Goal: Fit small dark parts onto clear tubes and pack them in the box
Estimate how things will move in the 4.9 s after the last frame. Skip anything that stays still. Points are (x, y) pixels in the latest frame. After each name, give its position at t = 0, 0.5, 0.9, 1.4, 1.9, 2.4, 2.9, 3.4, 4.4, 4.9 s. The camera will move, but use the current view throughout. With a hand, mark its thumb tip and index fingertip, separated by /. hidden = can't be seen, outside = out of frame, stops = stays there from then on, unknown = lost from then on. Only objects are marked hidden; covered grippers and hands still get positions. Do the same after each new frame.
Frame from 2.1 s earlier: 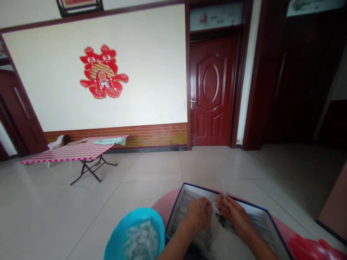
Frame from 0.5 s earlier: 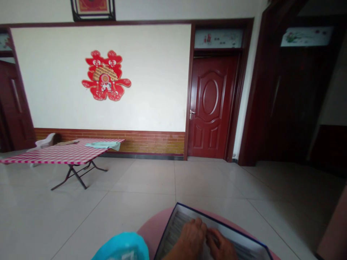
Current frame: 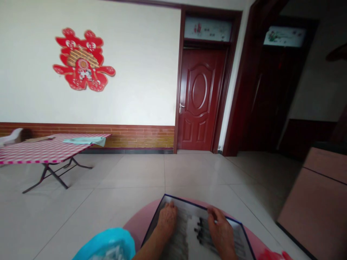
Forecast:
clear plastic tube: hidden hidden hidden (200, 211) (185, 211) (183, 211) (184, 213) (184, 212) (183, 215) (181, 215)
left hand: (172, 212)/(176, 214) (190, 213)/(193, 214) (191, 211)/(196, 209) (197, 214)/(202, 211) (198, 213)/(199, 213) (197, 212)/(198, 212) (196, 212)/(198, 210) (197, 212)/(198, 212) (195, 215)/(197, 216) (200, 216)/(197, 217)
right hand: (210, 215)/(207, 210) (208, 234)/(203, 230) (208, 217)/(203, 210) (206, 205)/(202, 205) unknown

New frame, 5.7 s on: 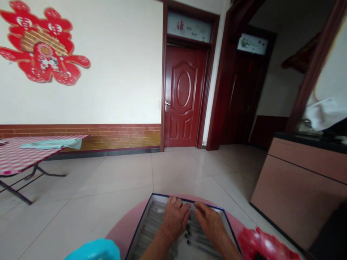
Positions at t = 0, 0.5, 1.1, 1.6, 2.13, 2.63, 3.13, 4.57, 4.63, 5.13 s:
clear plastic tube: (173, 210) (170, 212) (166, 209) (160, 202) (165, 204) (190, 203) (194, 207) (196, 210) (196, 210) (194, 208)
thin dark pen refill: hidden (194, 206) (191, 209) (167, 257) hidden hidden hidden hidden hidden hidden
left hand: (189, 211)/(190, 209) (190, 212)/(191, 205) (183, 209)/(185, 205) (172, 194)/(178, 187) (176, 204)/(181, 191) (181, 205)/(184, 201) (188, 212)/(191, 204) (195, 209)/(198, 224) (197, 212)/(198, 227) (185, 211)/(187, 224)
right hand: (197, 210)/(194, 207) (206, 202)/(201, 204) (199, 211)/(194, 209) (181, 253)/(175, 256) (184, 212)/(182, 209) (206, 198)/(203, 200) (200, 200)/(195, 200) (197, 200)/(194, 199) (200, 200)/(197, 198) (196, 201)/(194, 198)

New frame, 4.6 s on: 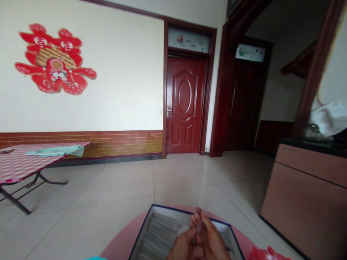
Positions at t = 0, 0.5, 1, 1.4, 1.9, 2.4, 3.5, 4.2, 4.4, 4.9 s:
clear plastic tube: (199, 223) (196, 221) (188, 222) (175, 227) (168, 224) hidden hidden hidden hidden hidden
left hand: (200, 226)/(202, 244) (187, 225)/(190, 240) (179, 222)/(182, 225) (173, 224)/(175, 217) (162, 225)/(160, 233) unknown
right hand: (203, 212)/(200, 210) (198, 213)/(197, 210) (188, 223)/(185, 218) (181, 233)/(178, 230) (190, 227)/(188, 217) (186, 246)/(176, 241) (196, 238)/(189, 234) (196, 237)/(186, 231) (194, 240)/(184, 232) (193, 230)/(187, 215)

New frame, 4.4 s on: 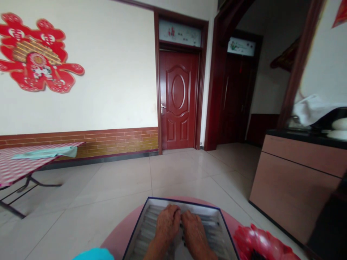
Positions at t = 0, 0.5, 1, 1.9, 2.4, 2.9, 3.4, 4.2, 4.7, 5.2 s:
clear plastic tube: hidden (179, 213) (174, 207) (166, 211) (166, 214) (166, 215) (166, 214) (166, 215) (166, 215) (165, 218)
left hand: (177, 211)/(180, 211) (183, 211)/(184, 217) (161, 200)/(163, 201) (180, 210)/(180, 208) (179, 210)/(179, 209) (179, 211)/(180, 211) (179, 211)/(180, 212) (179, 212)/(180, 214) (178, 212)/(179, 212) (181, 213)/(184, 210)
right hand: (187, 226)/(178, 220) (186, 217)/(181, 205) (189, 208)/(186, 206) (186, 206)/(184, 212) (187, 206)/(183, 209) (186, 207)/(184, 211) (185, 207)/(183, 210) (185, 209)/(183, 213) (187, 210)/(186, 210) (188, 208)/(188, 214)

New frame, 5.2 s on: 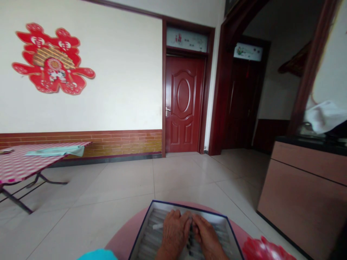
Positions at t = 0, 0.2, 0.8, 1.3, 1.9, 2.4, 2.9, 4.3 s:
clear plastic tube: (170, 223) (166, 221) (158, 214) (153, 215) (165, 217) (167, 220) (168, 222) (175, 219)
thin dark pen refill: hidden (190, 216) (183, 219) outside hidden hidden hidden hidden
left hand: (187, 219)/(190, 216) (184, 217)/(186, 219) (177, 219)/(177, 220) (162, 217)/(164, 217) (179, 224)/(185, 214) (183, 222)/(189, 213) (178, 220)/(184, 212) (184, 224)/(190, 214)
right hand: (194, 214)/(193, 221) (200, 210)/(199, 216) (191, 221)/(187, 223) outside (194, 239)/(190, 238) (194, 231)/(191, 228) (193, 227)/(192, 233) (213, 222)/(209, 219)

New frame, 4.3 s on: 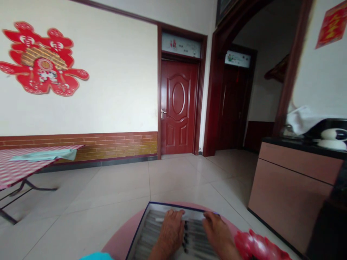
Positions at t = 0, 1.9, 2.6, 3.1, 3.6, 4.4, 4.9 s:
clear plastic tube: (171, 219) (191, 212) (193, 209) (200, 218) (188, 215) (157, 211) hidden
left hand: (179, 223)/(185, 213) (182, 215)/(184, 215) (194, 223)/(196, 230) (196, 225)/(200, 227) (179, 236)/(178, 240) (148, 205)/(150, 206) (150, 208)/(152, 204)
right hand: (207, 219)/(203, 216) (190, 213)/(184, 213) (192, 209)/(189, 214) (197, 212)/(194, 214) (184, 221)/(185, 221) (166, 213)/(163, 211) (198, 229)/(194, 226)

